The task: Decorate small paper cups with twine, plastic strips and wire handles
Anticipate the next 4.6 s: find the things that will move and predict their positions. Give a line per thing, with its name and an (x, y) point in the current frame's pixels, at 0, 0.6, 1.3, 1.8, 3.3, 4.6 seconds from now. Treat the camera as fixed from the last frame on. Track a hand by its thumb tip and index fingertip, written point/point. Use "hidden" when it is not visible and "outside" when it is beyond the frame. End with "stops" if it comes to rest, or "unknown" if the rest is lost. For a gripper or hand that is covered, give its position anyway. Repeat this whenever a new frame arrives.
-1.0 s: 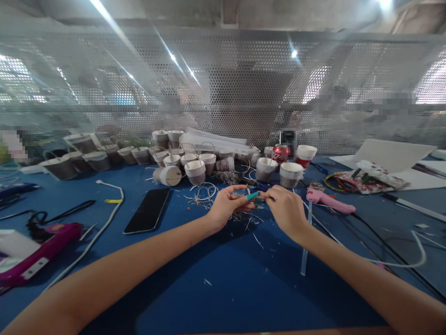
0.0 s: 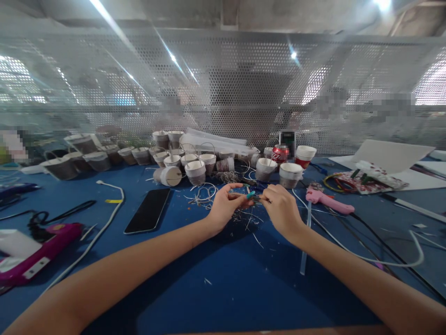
thin twine strand: (256, 196) (254, 196) (253, 195) (250, 195) (245, 192) (243, 194)
left hand: (250, 196)/(242, 187) (246, 193)/(239, 184) (240, 188)/(235, 179) (237, 186)/(231, 180) (231, 182)/(230, 177) (232, 179)/(237, 179)

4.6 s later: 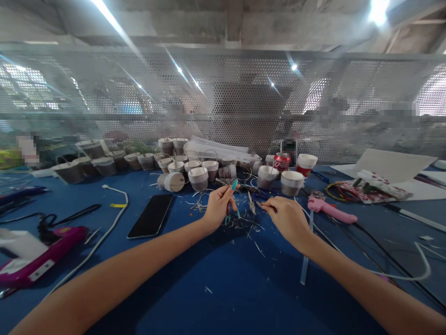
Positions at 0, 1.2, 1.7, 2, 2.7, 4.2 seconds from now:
left hand: (235, 186)/(240, 186) (232, 187)/(236, 190) (231, 186)/(234, 190) (231, 186)/(233, 189) (227, 185)/(230, 188) (231, 181)/(234, 186)
right hand: (265, 205)/(262, 209) (269, 208)/(269, 211) (270, 207)/(266, 210) (271, 207)/(272, 212) (271, 206)/(270, 210) (273, 206)/(275, 210)

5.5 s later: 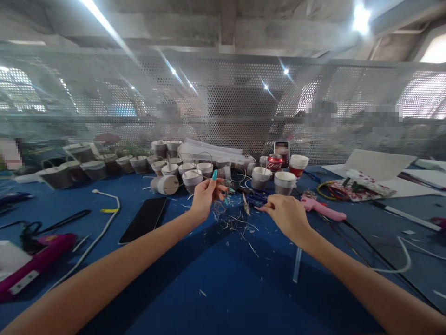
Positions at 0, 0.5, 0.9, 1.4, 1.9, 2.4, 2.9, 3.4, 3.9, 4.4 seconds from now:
right hand: (264, 206)/(270, 212) (265, 206)/(265, 211) (261, 208)/(267, 213) (265, 206)/(266, 211) (263, 206)/(264, 209) (264, 206)/(262, 210) (265, 206)/(268, 213) (263, 207)/(266, 212) (266, 205)/(266, 211) (263, 199)/(263, 193)

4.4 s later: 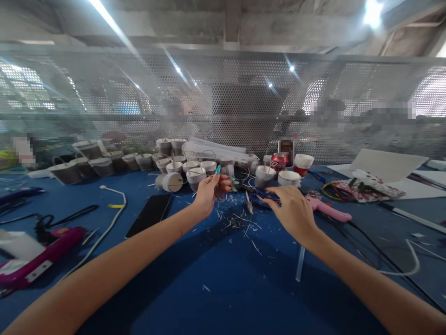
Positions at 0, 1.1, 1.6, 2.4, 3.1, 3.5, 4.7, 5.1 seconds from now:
thin twine strand: (242, 194) (233, 205) (235, 187) (256, 191) (247, 201) stops
left hand: (219, 175)/(226, 178) (225, 182)/(233, 175) (199, 160)/(207, 152) (224, 186)/(230, 188) (230, 189)/(235, 193) stops
right hand: (266, 197)/(267, 191) (237, 223)/(242, 231) (261, 201)/(262, 206) (295, 186)/(297, 176) (269, 203)/(264, 209) (263, 206)/(265, 212) (263, 204)/(266, 209) (265, 205)/(270, 212)

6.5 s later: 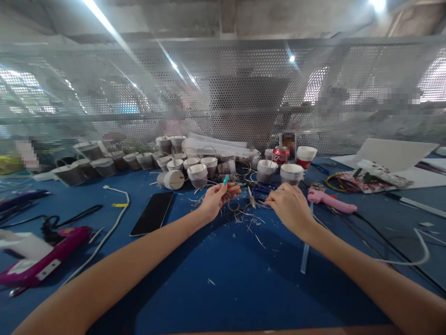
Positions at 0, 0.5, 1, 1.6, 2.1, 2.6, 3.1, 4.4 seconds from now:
thin twine strand: (246, 197) (238, 202) (239, 207) (241, 186) (242, 194) (255, 189) (242, 197) (246, 196)
left hand: (228, 182)/(234, 185) (230, 181)/(238, 179) (235, 180)/(245, 176) (210, 168)/(217, 166) (228, 181)/(234, 185) (216, 181)/(222, 180) (227, 180)/(233, 184) (229, 181)/(234, 185)
right hand: (266, 198)/(270, 204) (239, 221)/(247, 205) (246, 211)/(247, 214) (271, 189)/(274, 185) (258, 200)/(253, 192) (298, 181)/(289, 187) (259, 201)/(256, 203) (268, 199)/(267, 204)

